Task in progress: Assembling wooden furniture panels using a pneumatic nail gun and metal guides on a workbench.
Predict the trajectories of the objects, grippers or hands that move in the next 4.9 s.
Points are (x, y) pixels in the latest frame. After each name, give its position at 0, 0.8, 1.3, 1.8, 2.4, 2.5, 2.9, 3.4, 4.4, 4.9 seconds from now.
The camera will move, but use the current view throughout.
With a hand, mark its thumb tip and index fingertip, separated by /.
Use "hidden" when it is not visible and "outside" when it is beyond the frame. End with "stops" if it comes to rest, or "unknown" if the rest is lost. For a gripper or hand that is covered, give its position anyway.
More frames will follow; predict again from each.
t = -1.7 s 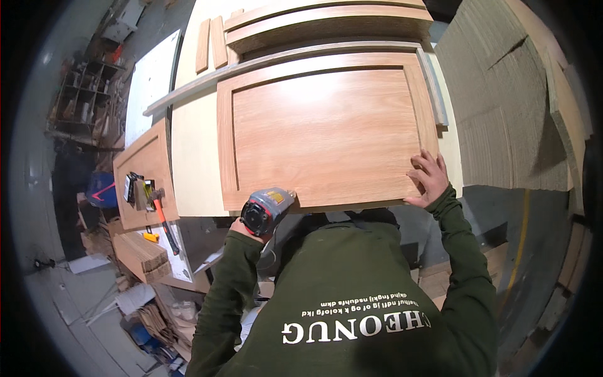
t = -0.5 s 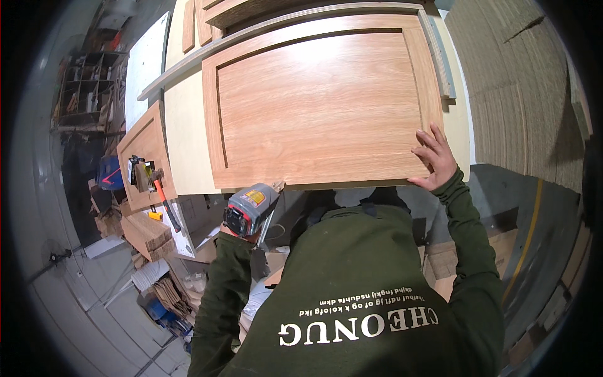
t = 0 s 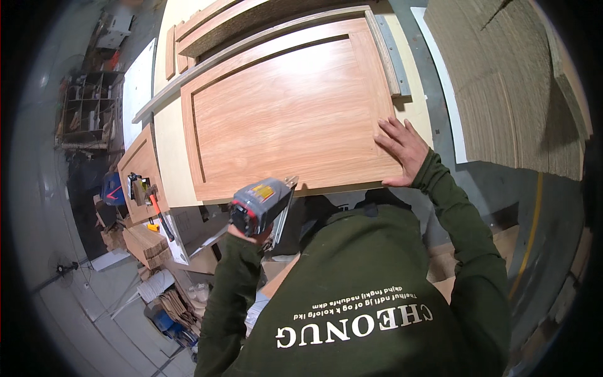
grey pneumatic nail gun: (261, 205) (272, 218) (288, 218) (341, 182) (328, 213) (327, 213) (327, 211) (360, 175) (188, 176) (170, 156)
framed wooden door panel: (287, 115) (287, 115) (287, 115) (287, 115) (287, 115) (287, 115) (287, 115) (287, 115) (287, 115) (293, 93)
left hand: (254, 221)/(255, 201) (281, 234)/(270, 213) (295, 228)/(293, 212) (347, 196)/(353, 178) (327, 225)/(329, 210) (326, 228)/(328, 213) (329, 226)/(333, 207) (360, 200)/(365, 175) (200, 186)/(192, 181) (213, 146)/(196, 145)

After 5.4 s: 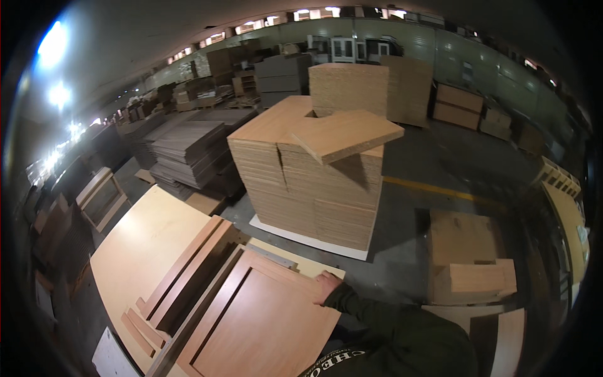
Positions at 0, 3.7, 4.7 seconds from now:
left hand: outside outside (416, 372)/(429, 367)
right hand: (315, 300)/(319, 281) outside outside

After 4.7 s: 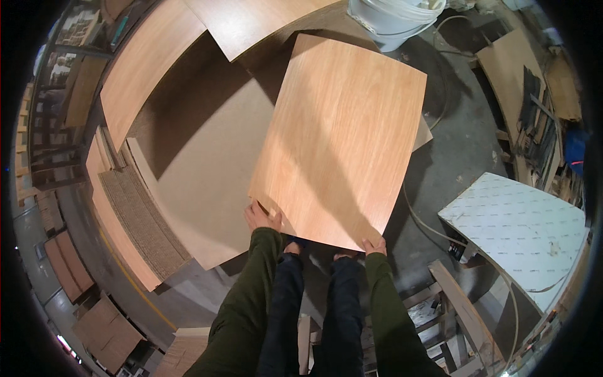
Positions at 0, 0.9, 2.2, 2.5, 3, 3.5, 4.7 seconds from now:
plain wooden panel: (341, 141) (465, 345) outside outside outside stops
left hand: (278, 214)/(255, 202) (347, 372)/(348, 344) (471, 368)/(486, 366) (469, 361)/(478, 359) (451, 374)/(459, 370) (452, 374)/(462, 371) outside
right hand: (362, 241)/(375, 235) outside outside outside outside outside outside

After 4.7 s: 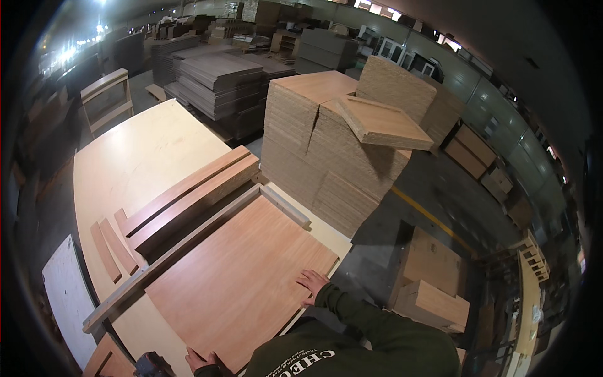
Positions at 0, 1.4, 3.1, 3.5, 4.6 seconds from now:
grey pneumatic nail gun: (151, 366) (151, 366) (151, 366) (151, 366) (132, 302)
plain wooden panel: (240, 281) (254, 315) stops
long wooden strip: (188, 188) (188, 191) (211, 250) (206, 251) (212, 254)
left hand: (213, 355)/(189, 347) (172, 215)/(161, 204) (158, 296)/(147, 297) (173, 349)/(151, 351) (137, 307)/(133, 300)
right hand: (303, 305)/(297, 279) (298, 265)/(298, 254) (193, 266)/(182, 240) stops

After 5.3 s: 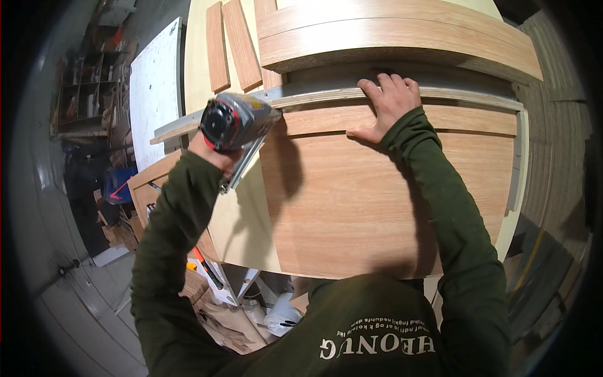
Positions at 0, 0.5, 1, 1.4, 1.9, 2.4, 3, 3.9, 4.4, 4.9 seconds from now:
grey pneumatic nail gun: (239, 125) (239, 145) (239, 156) (266, 186) (329, 101) (319, 98) (314, 122) (343, 128) (430, 106) (423, 107)
long wooden strip: (400, 119) (396, 117) (394, 114) (402, 106) stops
left hand: (236, 151)/(239, 137) (237, 169)/(239, 153) (238, 177)/(240, 161) (269, 215)/(268, 183) (327, 130)/(334, 112) (319, 130)/(323, 114) (319, 149)/(319, 129) (340, 155)/(357, 114) (425, 135)/(427, 111) (421, 130)/(423, 111)
right hand: (356, 128)/(367, 83) (354, 128)/(365, 83) (354, 126)/(364, 82) (415, 129)/(425, 82) (468, 129)/(485, 91) (467, 129)/(484, 90) (466, 129)/(482, 88) (472, 110)/(490, 84) (474, 96)/(483, 83) (473, 97)/(482, 84)

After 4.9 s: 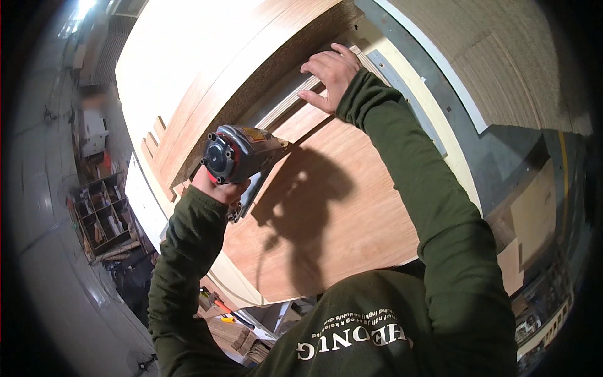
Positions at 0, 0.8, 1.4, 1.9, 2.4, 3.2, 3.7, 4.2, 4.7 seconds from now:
grey pneumatic nail gun: (244, 156) (231, 164) (229, 261) (233, 266) stops
short wooden strip: (153, 166) (153, 166) (153, 166) (153, 166) (152, 173) (158, 172) (158, 148) (156, 249) (318, 257)
short wooden strip: (164, 161) (164, 161) (164, 161) (164, 161) (164, 161) (164, 161) (161, 145) (156, 242) (248, 272)
left hand: (246, 177)/(246, 159) (242, 190)/(235, 162) (237, 264)/(226, 265) (185, 186)/(173, 184) (189, 164)/(166, 167) (186, 162)/(172, 165) (190, 141)/(174, 142) (191, 270)/(191, 244) (273, 300)/(258, 280)
right hand: (304, 91)/(308, 68) (308, 90)/(311, 71) (355, 118)/(350, 90) (357, 252)/(355, 241) (411, 265)/(422, 253) unknown

